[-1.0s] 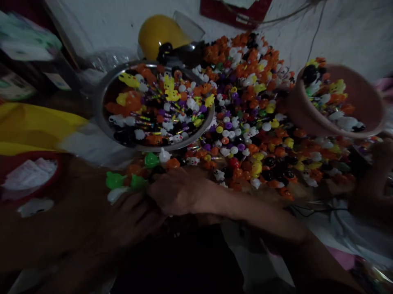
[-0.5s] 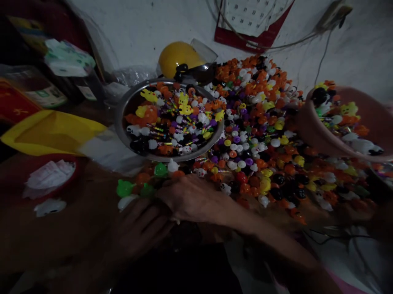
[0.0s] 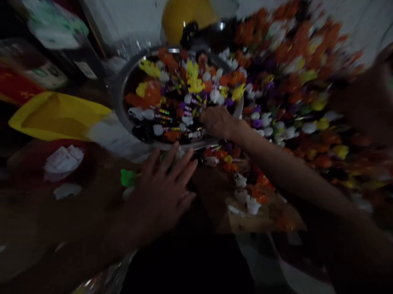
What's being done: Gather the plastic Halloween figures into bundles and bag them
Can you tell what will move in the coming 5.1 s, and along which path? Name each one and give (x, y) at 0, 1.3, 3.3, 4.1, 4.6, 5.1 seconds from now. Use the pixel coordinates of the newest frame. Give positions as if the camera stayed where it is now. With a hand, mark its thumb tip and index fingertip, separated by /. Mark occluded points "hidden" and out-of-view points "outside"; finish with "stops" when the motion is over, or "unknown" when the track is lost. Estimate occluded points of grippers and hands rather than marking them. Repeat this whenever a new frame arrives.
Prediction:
black grid holder with bundled figures: (150, 173) (178, 182) (158, 185) (158, 185) (158, 185) (153, 184)
yellow Pikachu candy stick: hidden (225, 165) hidden (210, 264) (203, 217) (195, 201)
small orange candy stick: hidden hidden (181, 110) (195, 189) (179, 183) (180, 183)
left hand: (193, 189)/(199, 163) (204, 190)/(208, 161) (208, 282)/(230, 246) (206, 247)/(209, 230) (199, 214)/(199, 202) (198, 204)/(198, 192)
right hand: (203, 122)/(206, 127) (235, 185)/(229, 178) (173, 111)/(170, 112) (205, 182)/(205, 183) (195, 187)/(181, 189) (198, 212)/(195, 194)

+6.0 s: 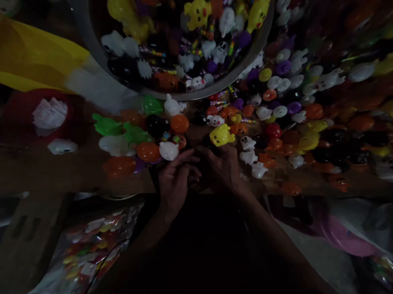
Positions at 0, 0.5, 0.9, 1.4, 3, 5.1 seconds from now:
black grid holder with bundled figures: (146, 137) (145, 129) (136, 133) (138, 136) (165, 147) (165, 147)
yellow Pikachu candy stick: (221, 136) (209, 133) (207, 143) (198, 150) (206, 137) (206, 137)
left hand: (192, 163)/(195, 154) (193, 178)/(204, 155) (186, 140)/(192, 131) (205, 162)/(204, 128) (299, 208)/(301, 178) (117, 48)/(112, 29)
right hand: (200, 146)/(201, 152) (193, 149)/(194, 155) (192, 150)/(195, 158) (193, 153)/(191, 155) unknown

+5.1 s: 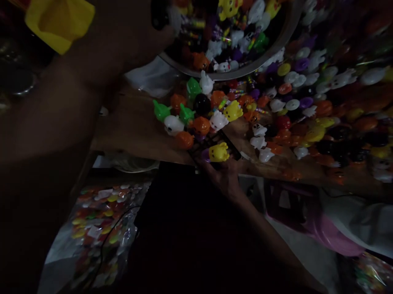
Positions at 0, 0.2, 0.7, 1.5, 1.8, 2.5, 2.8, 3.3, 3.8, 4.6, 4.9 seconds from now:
black grid holder with bundled figures: (195, 116) (195, 116) (195, 116) (195, 116) (195, 116) (191, 115) (193, 113) (192, 112) (194, 115) (191, 115) (191, 109)
yellow figure with purple stick: (219, 152) (211, 153) (201, 154) (195, 153) (193, 150) stops
white skeleton candy stick: (174, 18) (174, 47) (176, 110) (178, 187) (183, 190) (218, 143) (208, 143) stops
orange pumpkin candy stick: hidden hidden hidden hidden hidden (203, 60) (203, 60) (203, 60) (199, 65) (283, 48) (238, 123)
right hand: (201, 158)/(204, 162) (199, 158)/(203, 164) (198, 159)/(199, 164) (194, 159)/(193, 164) (207, 163)/(200, 154) (217, 147)/(215, 145) (209, 143)/(198, 144) (247, 73)/(237, 73) (214, 73)/(206, 75) (272, 87)/(264, 95) (236, 148)/(232, 145)

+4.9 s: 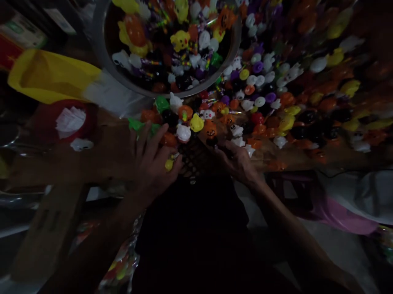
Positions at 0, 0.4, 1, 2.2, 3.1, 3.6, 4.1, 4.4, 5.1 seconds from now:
orange pumpkin candy stick: (210, 130) (205, 145) (197, 149) (188, 158) (181, 156) (177, 155) stops
small white candy stick: hidden hidden hidden hidden (178, 82) (213, 61) (186, 153) (187, 151) hidden
left hand: (177, 158)/(176, 155) (171, 158)/(175, 155) (172, 157)/(173, 154) (192, 160)/(186, 143) (186, 149)/(186, 139) (186, 153)/(183, 148) (183, 156)/(182, 150) (184, 158)/(185, 145) (191, 153)/(190, 139)
right hand: (215, 152)/(212, 151) (198, 158)/(196, 155) (185, 159)/(184, 157) (186, 163)/(181, 164) (179, 84)/(180, 81) (216, 57)/(219, 60) (191, 155)/(189, 153) (188, 152)/(181, 149) (189, 35)/(182, 44)

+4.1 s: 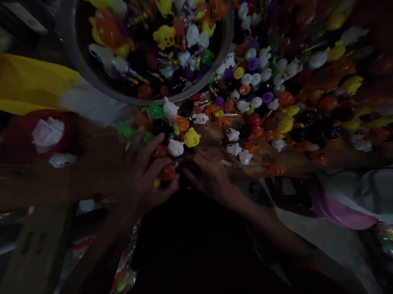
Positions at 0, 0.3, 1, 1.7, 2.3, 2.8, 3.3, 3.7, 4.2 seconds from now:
black grid holder with bundled figures: (156, 137) (157, 138) (158, 136) (163, 134) (152, 139) (155, 140) (155, 139) (155, 137) (152, 135)
yellow Pikachu candy stick: outside outside outside outside (204, 19) (194, 155) (186, 165) (190, 163) (188, 162)
left hand: (174, 169)/(172, 163) (176, 171)/(175, 158) (183, 166)/(180, 151) (178, 155)/(184, 151) (173, 169)/(171, 152) (171, 170)/(170, 154) (173, 176)/(172, 157) (172, 171)/(170, 156) (172, 172)/(169, 155)
right hand: (183, 168)/(181, 164) (180, 164)/(172, 161) (168, 28)/(161, 39) (131, 2)/(136, 2) (202, 55)/(212, 68) (185, 164)/(187, 163) (184, 166)/(185, 167) (189, 167)/(187, 170) (189, 166)/(189, 168)

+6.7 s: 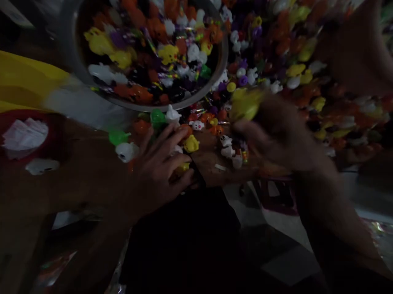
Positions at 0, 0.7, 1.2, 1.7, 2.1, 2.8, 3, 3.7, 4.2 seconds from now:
black grid holder with bundled figures: (152, 140) (166, 142) (157, 144) (156, 140) (154, 140) (155, 142) (155, 141) (145, 145) (152, 142)
small yellow candy stick: (246, 105) (212, 147) (200, 162) hidden hidden hidden hidden hidden (191, 156)
orange pumpkin-man candy stick: hidden hidden hidden hidden hidden hidden hidden (201, 85) (208, 148)
left hand: (189, 166)/(188, 161) (189, 168)/(191, 163) (190, 169)/(187, 165) (193, 167)/(200, 156) (201, 157)/(207, 142) (194, 154)/(193, 150) (192, 157)/(192, 149) (186, 159)/(187, 151) (183, 162)/(187, 154)

